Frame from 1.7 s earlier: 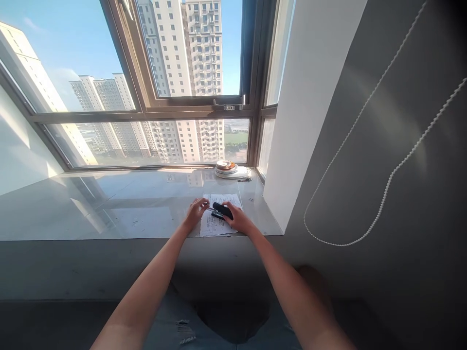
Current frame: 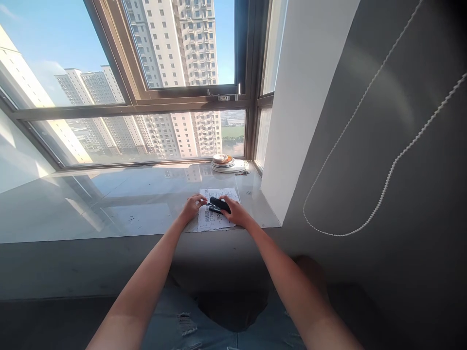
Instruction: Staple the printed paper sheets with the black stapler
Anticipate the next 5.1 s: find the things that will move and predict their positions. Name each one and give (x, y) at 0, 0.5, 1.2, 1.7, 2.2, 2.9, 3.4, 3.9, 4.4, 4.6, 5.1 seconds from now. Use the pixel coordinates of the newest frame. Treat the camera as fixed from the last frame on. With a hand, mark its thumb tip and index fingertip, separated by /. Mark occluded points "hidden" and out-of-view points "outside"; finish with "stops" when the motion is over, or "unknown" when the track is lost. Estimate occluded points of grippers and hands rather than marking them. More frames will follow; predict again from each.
black stapler: (220, 205) (219, 205) (220, 205) (220, 205) (220, 205) (221, 205) (220, 205) (237, 214) (241, 209) stops
printed paper sheets: (218, 211) (218, 211) (218, 211) (218, 211) (218, 211) (218, 211) (218, 211) (218, 211) (218, 211) (227, 208) (186, 209)
left hand: (207, 201)/(208, 202) (207, 201)/(209, 202) (209, 201)/(210, 201) (209, 202)/(210, 203) (209, 201)/(210, 203) (206, 202)/(205, 200) (212, 206)/(212, 197) (194, 207)/(195, 207) (192, 207)/(195, 207) (179, 208)/(181, 204) (155, 207)/(157, 207)
right hand: (222, 211)/(219, 201) (222, 211)/(219, 201) (222, 211)/(219, 201) (222, 211)/(219, 200) (222, 211)/(219, 201) (222, 211)/(220, 201) (220, 212)/(217, 201) (238, 221)/(236, 208) (244, 188)/(243, 187) (235, 191)/(236, 187) (192, 193)/(195, 186)

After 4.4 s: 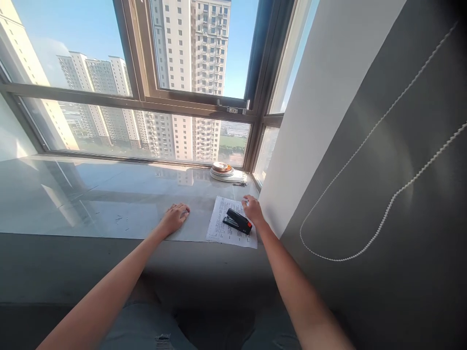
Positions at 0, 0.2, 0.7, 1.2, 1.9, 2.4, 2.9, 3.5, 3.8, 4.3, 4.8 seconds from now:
black stapler: (238, 222) (238, 222) (238, 222) (238, 222) (219, 214) (218, 213) (217, 212) (214, 207) (219, 212) (224, 211) (220, 209)
printed paper sheets: (232, 223) (229, 221) (183, 218) (220, 220) (214, 216) stops
left hand: (188, 214)/(190, 214) (173, 213)/(176, 209) (148, 209)/(149, 209) (151, 209)/(154, 208) (203, 205)/(208, 205) (199, 203)/(203, 203) (197, 203)/(202, 204) (200, 205)/(202, 203) (204, 203)/(205, 204) (219, 211)/(218, 218) (216, 206)/(213, 205)
right hand: (243, 201)/(241, 199) (233, 203)/(234, 198) (188, 199)/(192, 191) (219, 203)/(224, 195) (223, 216)/(219, 207) (230, 215)/(223, 203) (217, 217)/(216, 210) (221, 213)/(216, 205) (217, 215)/(218, 210) (222, 216)/(225, 213) (215, 217)/(213, 207)

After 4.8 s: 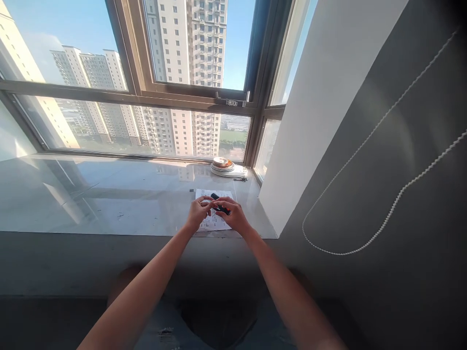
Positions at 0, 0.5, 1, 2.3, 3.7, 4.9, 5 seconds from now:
small strip of staples: (192, 191) (192, 191) hidden (207, 196) (207, 197) hidden hidden
left hand: (216, 201)/(214, 200) (223, 200)/(219, 202) (193, 194)/(197, 193) (208, 196)/(210, 196) (208, 195)/(208, 195) (208, 199)/(211, 199) (208, 199)/(211, 199)
right hand: (215, 211)/(213, 202) (226, 204)/(227, 204) (247, 196)/(246, 198) (219, 207)/(218, 197) stops

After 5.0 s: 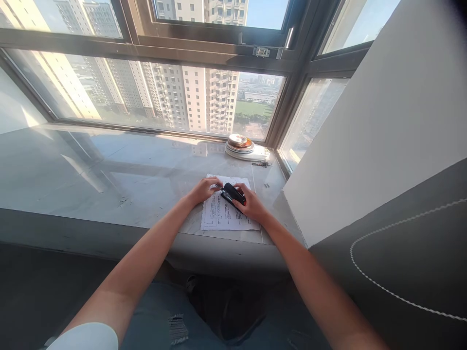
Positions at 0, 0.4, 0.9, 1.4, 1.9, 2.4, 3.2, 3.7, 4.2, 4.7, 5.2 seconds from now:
black stapler: (233, 194) (233, 194) (234, 194) (234, 194) (234, 194) (233, 194) (242, 211) (263, 214) stops
printed paper sheets: (229, 205) (229, 205) (229, 205) (229, 205) (229, 205) (229, 205) (229, 205) (229, 205) (228, 204) (187, 202) (230, 204)
left hand: (220, 188)/(223, 188) (222, 188)/(224, 188) (223, 189)/(224, 187) (222, 189)/(224, 187) (223, 189)/(225, 187) (218, 189)/(219, 182) (211, 180)/(214, 176) (207, 177)/(211, 180) (155, 184)/(159, 181) (149, 183)/(155, 181) (208, 188)/(217, 185)
right hand: (233, 201)/(233, 189) (233, 201)/(233, 189) (233, 201)/(233, 189) (233, 201)/(233, 188) (233, 201)/(233, 188) (234, 201)/(233, 189) (244, 216)/(243, 202) (279, 185)/(271, 187) (228, 180)/(236, 173) (191, 176)/(197, 166) (233, 179)/(235, 173)

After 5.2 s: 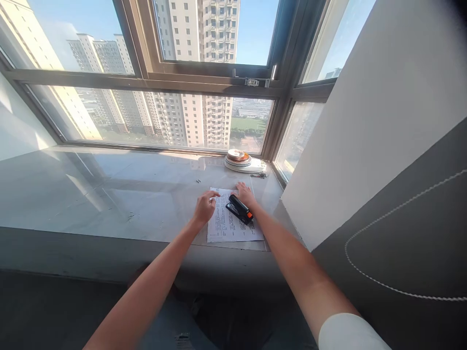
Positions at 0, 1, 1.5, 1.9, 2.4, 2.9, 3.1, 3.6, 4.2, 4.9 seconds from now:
black stapler: (239, 209) (235, 207) (234, 207) (233, 208) (233, 209) (229, 207) (231, 208) (234, 207) (235, 211) (234, 213)
left hand: (212, 200)/(220, 197) (218, 205)/(225, 201) (216, 197)/(220, 199) (214, 195)/(217, 196) (213, 195)/(218, 196) (216, 196)/(218, 196) (221, 198)/(221, 198) (220, 201)/(218, 196) (223, 204)/(223, 201) (219, 201)/(217, 201)
right hand: (235, 191)/(236, 185) (245, 208)/(240, 197) unknown

